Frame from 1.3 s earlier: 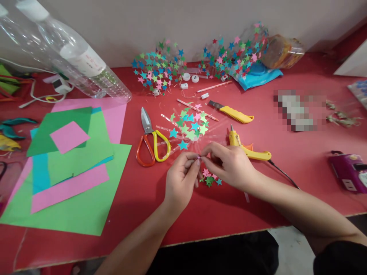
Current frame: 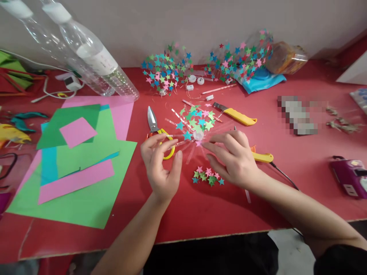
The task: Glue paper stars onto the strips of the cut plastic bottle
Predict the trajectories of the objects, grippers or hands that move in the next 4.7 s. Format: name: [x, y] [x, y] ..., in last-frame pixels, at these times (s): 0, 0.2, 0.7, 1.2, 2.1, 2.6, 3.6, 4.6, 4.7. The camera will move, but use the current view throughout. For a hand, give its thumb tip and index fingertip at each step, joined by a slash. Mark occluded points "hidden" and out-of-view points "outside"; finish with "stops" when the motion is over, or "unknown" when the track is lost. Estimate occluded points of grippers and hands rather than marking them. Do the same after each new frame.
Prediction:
left hand: [180, 152]/[179, 142] [184, 152]/[183, 141] [180, 149]/[178, 149] [170, 144]/[173, 144] [176, 145]/[177, 145] [177, 145]/[178, 144] [171, 141]/[170, 139] [153, 136]/[150, 134] [160, 138]/[156, 136]
right hand: [209, 154]/[203, 146] [206, 155]/[202, 141] [241, 130]/[235, 126] [222, 136]/[218, 138] [214, 138]/[212, 138] [215, 140]/[211, 142] [237, 120]/[233, 116] [233, 119]/[235, 126] [228, 117]/[229, 120]

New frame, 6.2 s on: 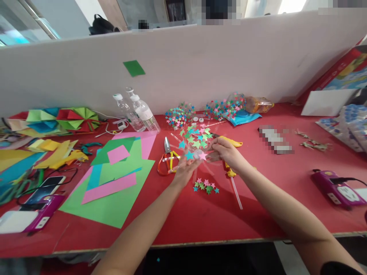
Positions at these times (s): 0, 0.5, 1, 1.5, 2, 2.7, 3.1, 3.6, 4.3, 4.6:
cut clear plastic bottle with paper stars: [197, 144] [187, 150] [186, 152] [188, 154] [190, 156] [186, 155] stops
left hand: [201, 159]/[195, 152] [193, 161]/[191, 158] [194, 162]/[189, 159] [196, 167]/[190, 166] [198, 169]/[192, 166] [195, 165]/[190, 161] [193, 162]/[191, 159] stops
right hand: [211, 146]/[212, 147] [218, 139]/[220, 135] [198, 161]/[201, 172] [196, 168]/[196, 170] [198, 167]/[200, 172] [196, 170]/[199, 171] [214, 156]/[210, 157] [198, 172]/[191, 171] [198, 169]/[192, 167] [197, 170]/[192, 170]

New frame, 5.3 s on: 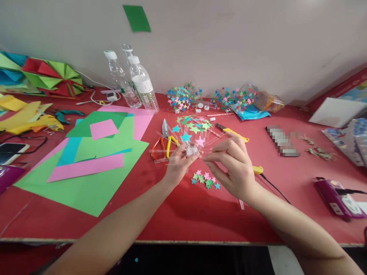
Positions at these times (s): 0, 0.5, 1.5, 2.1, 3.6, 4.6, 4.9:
left hand: [199, 153]/[196, 146] [200, 153]/[195, 147] [197, 153]/[195, 145] [198, 153]/[196, 150] [196, 153]/[197, 149] [204, 160]/[202, 152] [202, 157]/[199, 150]
right hand: [209, 160]/[205, 161] [209, 161]/[204, 156] [214, 156]/[207, 158] [213, 155]/[208, 158] [214, 157]/[212, 150] [208, 154]/[205, 159] [204, 158]/[203, 156]

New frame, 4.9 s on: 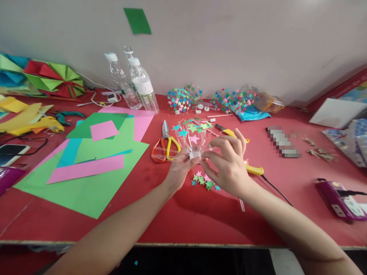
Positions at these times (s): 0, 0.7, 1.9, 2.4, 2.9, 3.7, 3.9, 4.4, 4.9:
right hand: [205, 159]/[204, 157] [204, 160]/[202, 162] [214, 154]/[207, 151] [210, 153]/[211, 155] [211, 155]/[209, 154] [231, 158]/[226, 155] [224, 162]/[218, 161] [215, 160]/[211, 160] [209, 159]/[204, 161]

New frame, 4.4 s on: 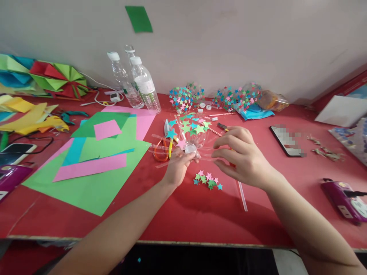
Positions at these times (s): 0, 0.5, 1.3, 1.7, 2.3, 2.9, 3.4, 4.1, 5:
cut clear plastic bottle with paper stars: [189, 138] [191, 138] [198, 142] [195, 141] [197, 141] [199, 141] [197, 141] [192, 141] [189, 145]
left hand: [197, 152]/[195, 151] [198, 154]/[196, 153] [208, 160]/[206, 154] [204, 156]/[202, 153] [203, 158]/[202, 156] [205, 159]/[202, 157] [203, 158]/[202, 154] [202, 155]/[200, 148] unknown
right hand: [217, 159]/[214, 159] [211, 158]/[206, 161] [208, 159]/[207, 163] [207, 158]/[208, 160] [215, 157]/[213, 149] [214, 160]/[208, 160] [214, 158]/[208, 157] [210, 159]/[209, 159] [216, 159]/[210, 157]

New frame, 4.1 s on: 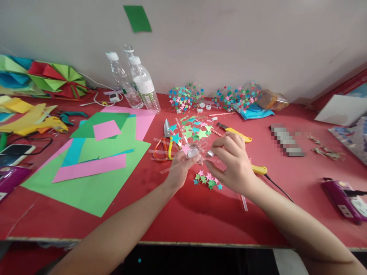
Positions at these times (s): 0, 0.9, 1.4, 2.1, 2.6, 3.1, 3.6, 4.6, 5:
cut clear plastic bottle with paper stars: [192, 141] [189, 145] [187, 147] [182, 136] [194, 139] [201, 141] [198, 141] stops
right hand: [210, 159]/[209, 159] [216, 159]/[210, 158] [210, 172]/[206, 159] [221, 153]/[213, 148] [206, 160]/[206, 156] [210, 154]/[210, 158] [208, 157]/[210, 154] [217, 153]/[213, 148] [217, 154]/[214, 155]

